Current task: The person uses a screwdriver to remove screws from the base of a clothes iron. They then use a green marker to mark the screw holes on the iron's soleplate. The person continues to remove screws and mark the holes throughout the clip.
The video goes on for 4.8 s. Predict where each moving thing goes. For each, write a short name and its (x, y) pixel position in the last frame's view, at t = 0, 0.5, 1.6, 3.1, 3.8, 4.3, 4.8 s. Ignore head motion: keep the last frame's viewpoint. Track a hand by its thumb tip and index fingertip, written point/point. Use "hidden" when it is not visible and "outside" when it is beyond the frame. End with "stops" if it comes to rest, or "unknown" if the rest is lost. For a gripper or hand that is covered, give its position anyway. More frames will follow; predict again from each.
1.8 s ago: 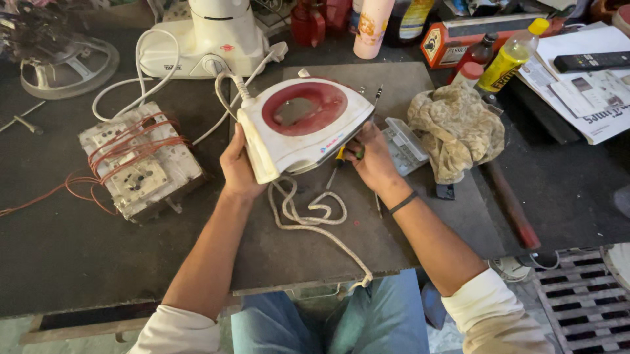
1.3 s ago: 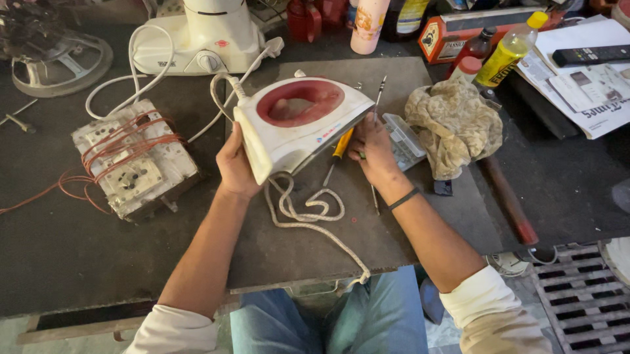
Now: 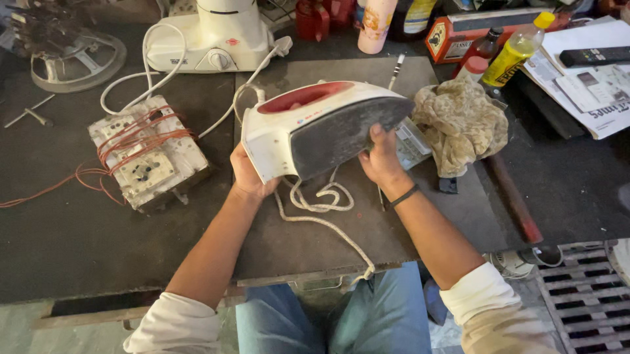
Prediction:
white and red clothes iron: (320, 128) (347, 113) (315, 118) (295, 117) (305, 116) stops
green-handled screwdriver: (394, 77) (427, 35) (299, 36) (338, 105) (349, 112) (349, 116) (350, 119)
left hand: (255, 131)/(278, 110) (270, 132)/(295, 116) (262, 121)/(280, 114) (265, 127)/(300, 123) (287, 150)/(294, 123) (287, 155)/(294, 124) (290, 160)/(294, 126)
right hand: (379, 130)/(369, 111) (414, 98)/(396, 59) (313, 58)/(307, 76) (337, 126)/(331, 95) (338, 143)/(343, 106) (337, 151)/(342, 109) (337, 154)/(343, 112)

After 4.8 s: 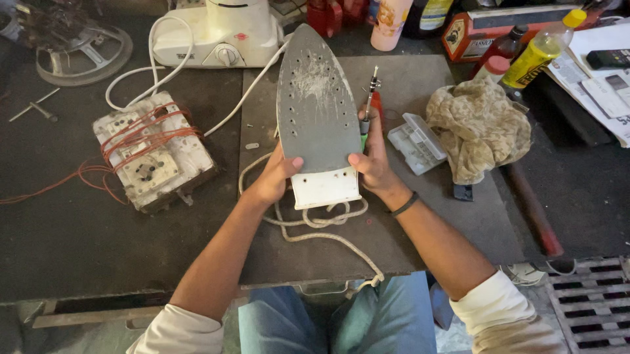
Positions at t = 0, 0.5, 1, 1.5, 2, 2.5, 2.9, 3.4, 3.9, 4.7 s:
white and red clothes iron: (318, 120) (317, 120) (313, 118) (314, 119) (313, 118) (311, 116) (287, 109) (287, 108) (297, 108) (277, 104)
green-handled screwdriver: (365, 121) (365, 121) (369, 112) (363, 118) (361, 119) (362, 110) (344, 139) (345, 150) (334, 162) (316, 181)
left hand: (300, 163)/(304, 126) (301, 169)/(303, 131) (297, 162)/(301, 129) (297, 162)/(302, 129) (295, 163)/(304, 130) (290, 160)/(301, 132) (267, 150)/(282, 127) (268, 147)/(286, 126) (279, 149)/(288, 122) (257, 140)/(275, 122)
right hand: (351, 159)/(357, 114) (347, 160)/(356, 112) (369, 146)/(355, 105) (347, 156)/(357, 103) (347, 157)/(356, 100) (374, 114)/(356, 108) (343, 141)/(344, 123) (338, 154)/(336, 134) (341, 152)/(333, 132) (341, 156)/(332, 139)

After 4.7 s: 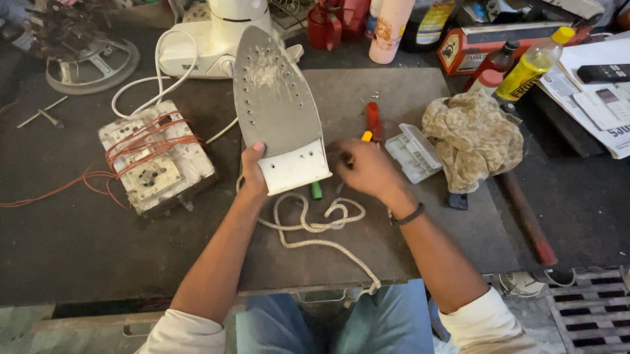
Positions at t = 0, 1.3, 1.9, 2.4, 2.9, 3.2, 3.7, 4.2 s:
white and red clothes iron: (280, 113) (275, 111) (287, 112) (302, 116) (291, 114) (303, 109) stops
left hand: (259, 147)/(277, 130) (255, 141)/(277, 127) (267, 141)/(288, 131) (285, 151)/(293, 127) (273, 147)/(283, 130) (285, 145)/(295, 123) (284, 143)/(297, 120) (284, 142)/(298, 118)
right hand: (340, 164)/(332, 147) (324, 181)/(329, 171) (354, 131)/(355, 125) (341, 122)/(345, 117) (342, 120)/(347, 115) (345, 122)/(349, 114) (344, 124)/(345, 112) (364, 109)/(364, 94)

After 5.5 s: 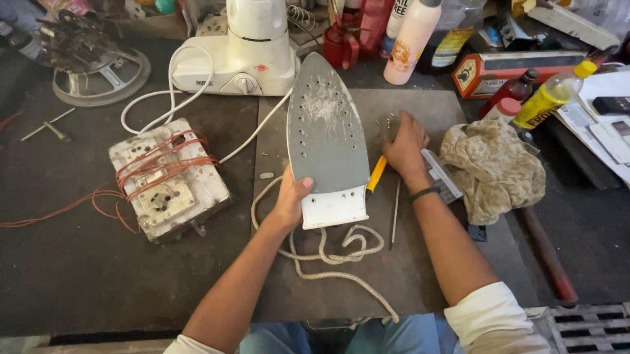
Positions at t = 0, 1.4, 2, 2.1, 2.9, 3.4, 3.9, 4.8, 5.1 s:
left hand: (308, 182)/(315, 154) (310, 181)/(317, 153) (310, 181)/(318, 152) (310, 182)/(317, 153) (307, 181)/(316, 153) (306, 180)/(314, 153) (305, 183)/(313, 153) (296, 178)/(302, 155) (297, 179)/(305, 155)
right hand: (386, 140)/(402, 111) (396, 136)/(399, 125) (392, 134)/(394, 129) (389, 129)/(393, 125) (372, 145)/(370, 139) (376, 140)/(376, 133) (385, 139)/(386, 136) (371, 160)/(367, 146) (368, 163)/(363, 155)

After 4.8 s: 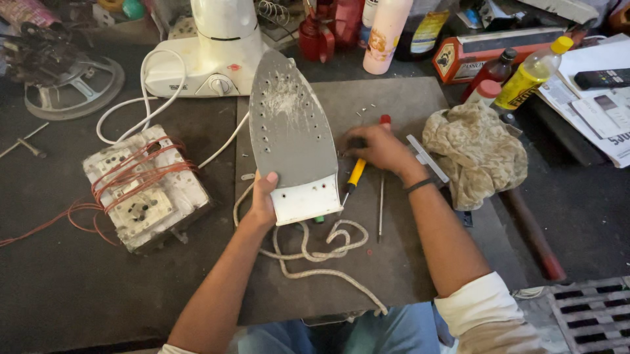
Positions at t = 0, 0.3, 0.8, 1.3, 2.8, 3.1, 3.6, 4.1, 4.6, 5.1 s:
small metal screw: (343, 154) (343, 156) hidden hidden (288, 201) (284, 199) (286, 201) (284, 199) (283, 200) (288, 199)
left hand: (274, 178)/(280, 154) (274, 179)/(283, 153) (277, 179)/(289, 155) (280, 181)/(288, 151) (282, 176)/(301, 153) (280, 174)/(298, 153) (281, 176)/(298, 154) (284, 173)/(291, 147) stops
right hand: (351, 154)/(346, 140) (349, 157)/(342, 149) (344, 156)/(352, 147) (343, 153)/(334, 137) (303, 209)/(292, 205) (301, 209)/(289, 202) (303, 210)/(288, 203) (304, 207)/(288, 199) (303, 211)/(286, 201) (297, 207)/(295, 200)

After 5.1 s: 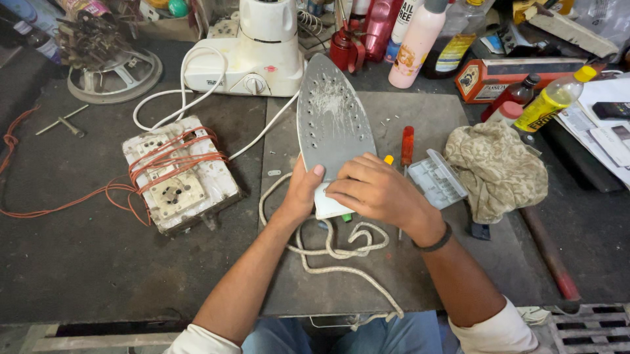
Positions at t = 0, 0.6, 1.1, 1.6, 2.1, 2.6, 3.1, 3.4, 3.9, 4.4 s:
right hand: (334, 200)/(332, 192) (334, 200)/(338, 193) (339, 202)/(342, 193) (339, 201)/(345, 194) (337, 201)/(339, 192) (337, 204)/(335, 199) (333, 198)/(335, 192) (333, 199)/(334, 192) (337, 190)/(341, 180) (347, 180)/(356, 169)

